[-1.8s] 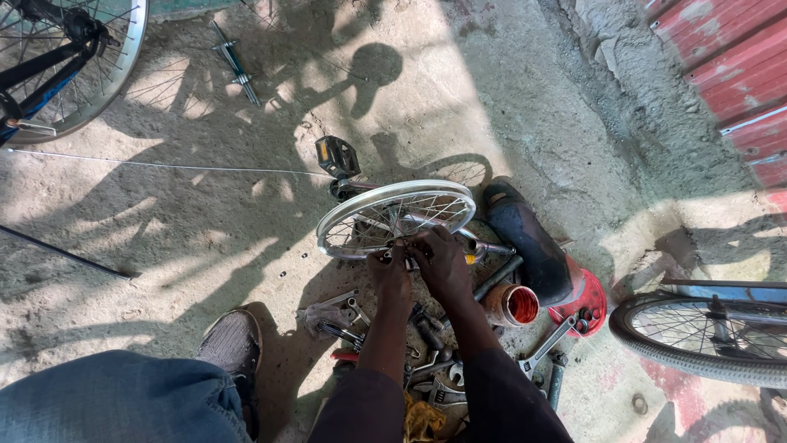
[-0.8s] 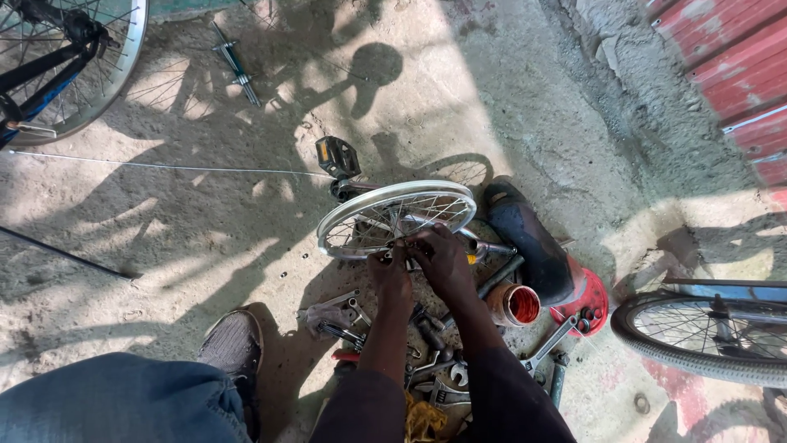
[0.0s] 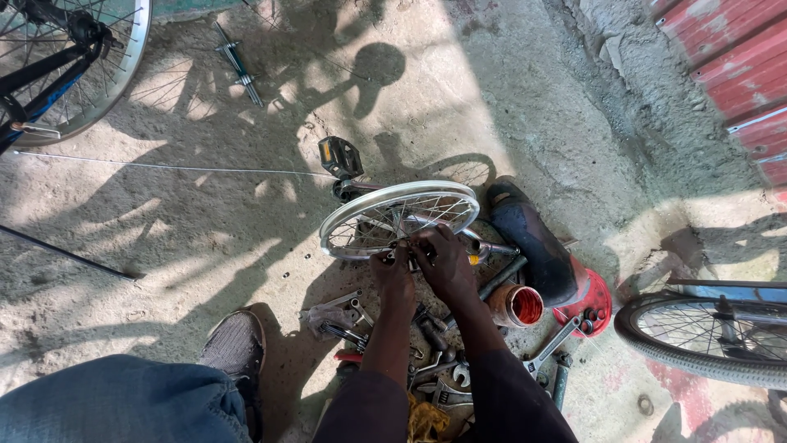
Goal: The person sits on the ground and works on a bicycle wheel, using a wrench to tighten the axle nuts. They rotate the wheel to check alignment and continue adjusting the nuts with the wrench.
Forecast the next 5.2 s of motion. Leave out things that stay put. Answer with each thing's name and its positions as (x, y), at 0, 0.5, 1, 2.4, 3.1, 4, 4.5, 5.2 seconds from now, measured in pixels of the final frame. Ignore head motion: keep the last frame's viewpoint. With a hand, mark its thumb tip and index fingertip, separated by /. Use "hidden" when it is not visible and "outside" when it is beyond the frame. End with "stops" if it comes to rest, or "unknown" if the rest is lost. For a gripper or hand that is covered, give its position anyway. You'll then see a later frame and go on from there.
right hand: (414, 247)/(410, 239) (412, 248)/(410, 241) (415, 250)/(415, 241) (415, 255)/(420, 248) (418, 246)/(413, 240) (424, 249)/(430, 245) (430, 254)/(428, 242) (430, 256)/(426, 244)

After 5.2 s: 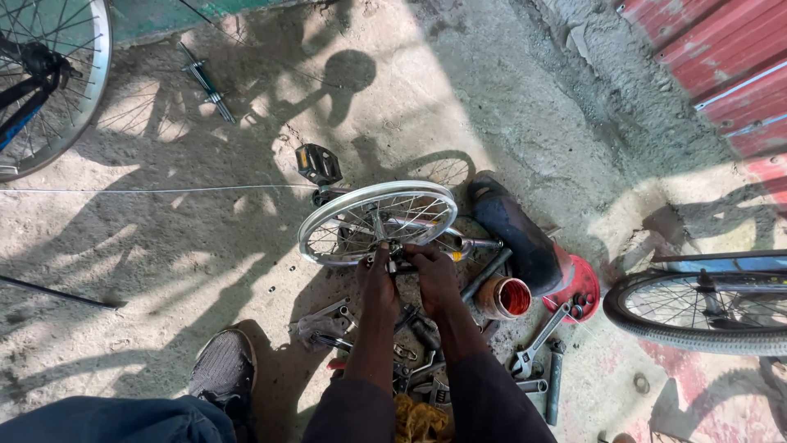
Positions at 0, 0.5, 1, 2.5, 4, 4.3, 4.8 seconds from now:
silver spoked wheel with cranks and pedals: (378, 223) (378, 225) (366, 213) (394, 127) (387, 138) (409, 136) (417, 135)
small silver wrench: (322, 313) (322, 313) (322, 313) (322, 313) (322, 313) (322, 306) (380, 274)
left hand: (385, 239)/(382, 251) (388, 240)/(381, 250) (376, 226)/(358, 236) (408, 171)/(391, 191) (374, 174)/(374, 186) (394, 169)/(392, 193) (412, 183)/(390, 193)
right hand: (408, 258)/(404, 246) (410, 259)/(404, 246) (404, 255)/(398, 235) (435, 219)/(422, 195) (395, 298)/(396, 291) (337, 304)/(338, 285) (405, 294)/(406, 287)

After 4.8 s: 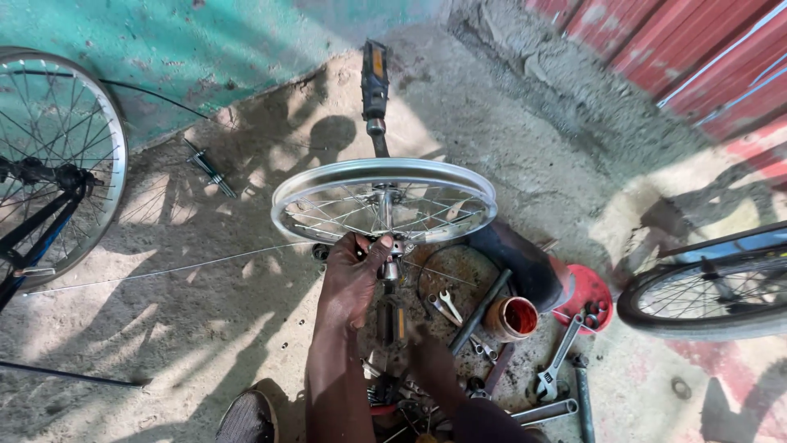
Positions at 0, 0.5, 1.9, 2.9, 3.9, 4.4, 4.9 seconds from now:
silver spoked wheel with cranks and pedals: (384, 202) (390, 219) (401, 226) (398, 229) (412, 229) stops
small silver wrench: (388, 331) (459, 265) (443, 270) (434, 280) (444, 277) (449, 285) (443, 278)
left hand: (386, 243)/(370, 254) (391, 246)/(380, 269) (400, 252)/(391, 272) (396, 257)/(389, 277) (411, 256)/(402, 277) (402, 257)/(394, 279) (404, 255)/(397, 278)
right hand: (417, 346)/(417, 340) (470, 275)/(449, 282) (450, 268)/(452, 285) (436, 282)/(421, 300) (443, 267)/(446, 287) (452, 286)/(434, 304) (444, 273)/(447, 293)

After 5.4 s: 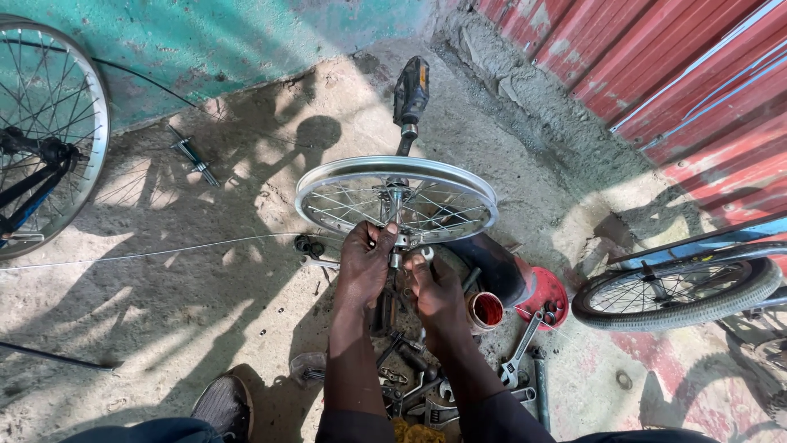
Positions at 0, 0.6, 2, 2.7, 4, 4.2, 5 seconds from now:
silver spoked wheel with cranks and pedals: (396, 199) (397, 197) (414, 196) (416, 197) (400, 196) (396, 193) (421, 205)
small silver wrench: (429, 262) (488, 174) (490, 194) (489, 194) (518, 184) (451, 224) hidden
left hand: (391, 220)/(384, 241) (398, 222)/(392, 244) (396, 215)/(398, 239) (399, 225)/(395, 250) (379, 223)/(395, 241) (382, 222)/(391, 240) (409, 241)/(423, 252)
right hand: (416, 254)/(406, 267) (446, 197)/(472, 150) (462, 183)/(475, 182) (461, 182)/(473, 179) (453, 182)/(478, 147) (442, 213)/(445, 217) (417, 237)/(438, 251)

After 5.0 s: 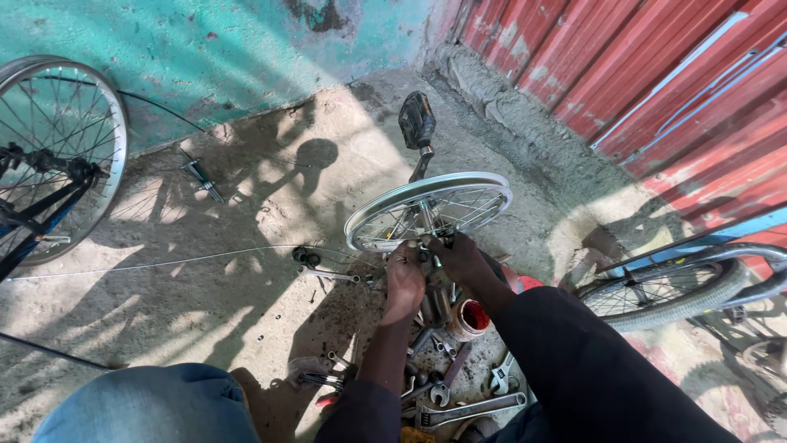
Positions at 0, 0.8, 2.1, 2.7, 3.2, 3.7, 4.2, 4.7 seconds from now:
silver spoked wheel with cranks and pedals: (427, 213) (419, 222) (446, 213) (448, 205) (438, 205) (452, 207) (443, 203) (447, 208)
left hand: (416, 245)/(429, 256) (404, 264)/(411, 254) (360, 321)/(358, 310) (312, 317)/(315, 314) (313, 377)/(307, 368) (297, 349)/(300, 344) (316, 314)/(312, 311) (336, 303)/(333, 305)
right hand: (423, 240)/(443, 255) (423, 249)/(443, 252) (442, 246)/(451, 250) (438, 241)/(454, 248) (428, 242)/(447, 247) (441, 236)/(452, 247) stops

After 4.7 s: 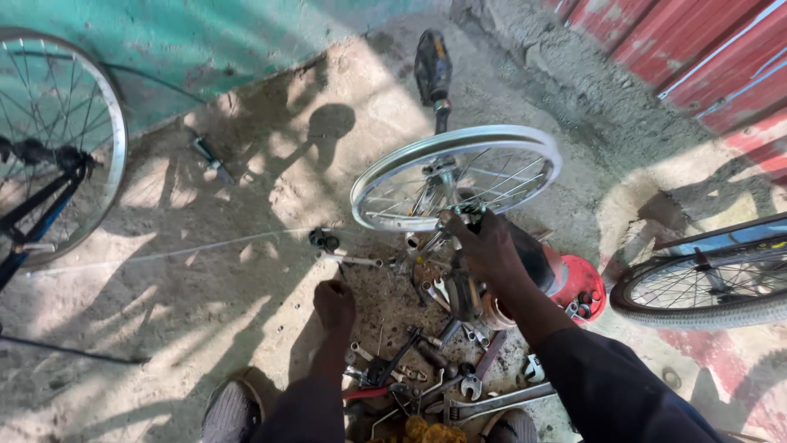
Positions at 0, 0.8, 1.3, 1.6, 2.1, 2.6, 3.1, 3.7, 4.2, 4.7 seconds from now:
silver spoked wheel with cranks and pedals: (453, 178) (453, 181) (450, 182) (448, 184) (449, 185) (446, 184) (449, 185) (443, 185) (433, 185) (430, 185)
small metal bolt: (337, 274) (422, 244) (428, 240) (428, 241) (430, 241) (429, 234) (433, 232) (427, 230) stops
left hand: (341, 282)/(338, 284) (423, 242)/(427, 237) (428, 237)/(431, 230) (425, 238)/(430, 231) (430, 236)/(430, 229) (426, 236)/(426, 230) (432, 233)/(429, 225) (426, 234)/(417, 224) (422, 236)/(415, 226) (419, 234)/(422, 229)

